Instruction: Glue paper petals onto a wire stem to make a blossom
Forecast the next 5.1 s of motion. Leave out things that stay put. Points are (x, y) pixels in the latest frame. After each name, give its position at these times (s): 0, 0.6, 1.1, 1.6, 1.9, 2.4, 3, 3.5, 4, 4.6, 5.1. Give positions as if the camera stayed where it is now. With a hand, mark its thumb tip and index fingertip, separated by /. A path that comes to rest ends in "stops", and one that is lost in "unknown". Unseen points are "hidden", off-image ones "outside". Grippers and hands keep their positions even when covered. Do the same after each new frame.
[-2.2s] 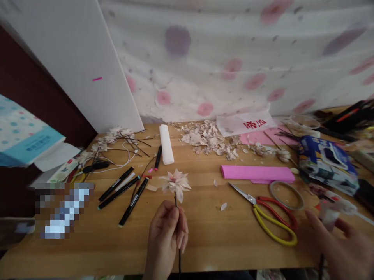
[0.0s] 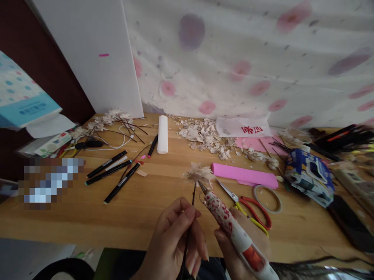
paper blossom on wire stem: (196, 180) (193, 179) (172, 167) (171, 166) (172, 167) (173, 168) (174, 170) (162, 172) (162, 170) (184, 173) (191, 183)
white and red hot glue gun: (235, 230) (229, 224) (243, 206) (287, 207) (304, 217) (307, 225) stops
small paper petal: (204, 177) (204, 177) (204, 177) (204, 177) (204, 177) (204, 177) (204, 177) (204, 177) (204, 178) (202, 192) (204, 186)
left hand: (193, 205)/(198, 221) (190, 203)/(194, 219) (179, 188)/(174, 199) (177, 183)/(174, 193) (178, 185)/(174, 195) (179, 187)/(173, 197) (181, 191)/(174, 200) (169, 193)/(163, 203) (164, 190)/(162, 200) (181, 199)/(177, 216) (187, 215)/(186, 231)
right hand: (212, 227)/(221, 236) (208, 221)/(214, 228) (243, 203)/(227, 217) (284, 198)/(270, 208) (295, 199)/(289, 210) (289, 213)/(287, 221) (301, 243)/(315, 249) (210, 185)/(209, 178) (202, 173)/(204, 173) (202, 194)/(202, 197) (209, 191)/(206, 197)

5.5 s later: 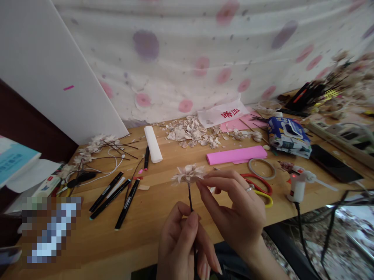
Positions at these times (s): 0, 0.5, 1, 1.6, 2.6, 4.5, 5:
paper blossom on wire stem: (189, 180) (190, 181) (193, 180) (190, 179) (190, 180) (173, 173) (179, 166)
left hand: (196, 212)/(200, 225) (195, 211)/(203, 225) (197, 208)/(204, 228) (193, 206)/(200, 224) (192, 209)/(199, 222) (174, 191)/(179, 194) (185, 183)/(184, 196)
right hand: (203, 182)/(202, 185) (203, 182)/(202, 183) (204, 181)/(206, 183) (202, 178)/(205, 175) (211, 200)/(194, 180) unknown

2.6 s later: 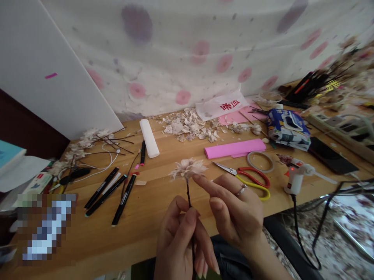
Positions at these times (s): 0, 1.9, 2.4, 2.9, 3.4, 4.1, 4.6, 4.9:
paper blossom on wire stem: (188, 177) (170, 169) (176, 162) (192, 165) (198, 175) (199, 176) (194, 172) (192, 169)
white and red hot glue gun: (296, 173) (296, 173) (300, 169) (293, 180) hidden (256, 228) (238, 211) (241, 192)
left hand: (190, 207)/(198, 221) (171, 188)/(177, 191) (183, 180)/(182, 192) (195, 191)/(196, 203) (203, 204)/(203, 222) (203, 206)/(203, 223) (200, 199)/(199, 218) (194, 193)/(196, 211)

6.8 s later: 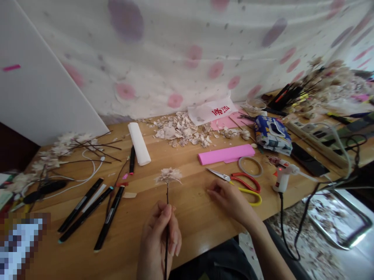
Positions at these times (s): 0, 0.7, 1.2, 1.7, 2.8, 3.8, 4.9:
paper blossom on wire stem: (168, 183) (178, 184) (187, 190) (186, 192) (184, 196) (182, 196) (179, 193)
small paper petal: (207, 191) (208, 204) (209, 196) (207, 198) hidden hidden hidden
left hand: (173, 207)/(171, 216) (188, 213)/(180, 230) (201, 219)/(192, 244) (199, 226)/(189, 246) (194, 234)/(185, 255) (187, 233)/(180, 254) (179, 230)/(179, 248)
right hand: (210, 190)/(209, 192) (198, 199)/(202, 205) (200, 192)/(207, 199) (197, 191)/(205, 198) (220, 229)/(184, 202) (218, 224)/(187, 199) (214, 227)/(183, 200)

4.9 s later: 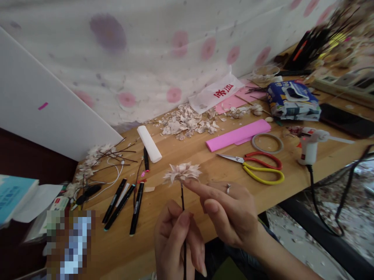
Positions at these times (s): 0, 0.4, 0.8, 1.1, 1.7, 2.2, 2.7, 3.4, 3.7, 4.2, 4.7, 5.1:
paper blossom on wire stem: (182, 179) (180, 178) (180, 179) (182, 179) (185, 180) (179, 174) (163, 173) (160, 178) (165, 180) (160, 179) (164, 186) (155, 187)
left hand: (184, 210)/(186, 226) (182, 206)/(186, 222) (182, 208)/(187, 225) (182, 211)/(190, 226) (181, 207)/(196, 226) (182, 199)/(195, 213) (172, 193)/(186, 198) (185, 186)/(198, 194) (185, 189)/(200, 198) (188, 187)/(200, 194) (189, 198)/(196, 205) (181, 203)/(193, 213)
right hand: (208, 202)/(181, 184) (219, 203)/(187, 184) (219, 227)/(175, 194) (215, 218)/(176, 196) (203, 197)/(176, 210) (191, 196)/(200, 190) (203, 180)/(199, 188) (207, 190)/(191, 192) (211, 191)/(195, 193) (210, 193)/(192, 194) (194, 203)/(190, 182) (192, 205)/(186, 181)

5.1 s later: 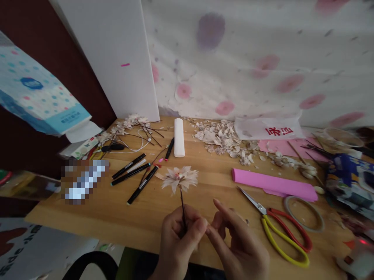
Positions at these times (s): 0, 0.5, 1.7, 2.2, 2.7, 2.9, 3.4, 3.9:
paper blossom on wire stem: (179, 183) (179, 182) (188, 188) (189, 186) (200, 189) (206, 189) (197, 184) (203, 190)
left hand: (203, 215)/(201, 230) (203, 214)/(197, 224) (214, 236)/(205, 239) (212, 233)/(205, 241) (230, 239)/(216, 242) (233, 239)/(218, 242) (222, 225)/(213, 237) (225, 235)/(216, 245)
right hand: (205, 223)/(216, 199) (203, 221)/(211, 196) (212, 232)/(224, 205) (228, 238)/(250, 220) (231, 242)/(244, 220) (228, 239)/(251, 227) (238, 237)/(257, 223) (225, 238)/(243, 218)

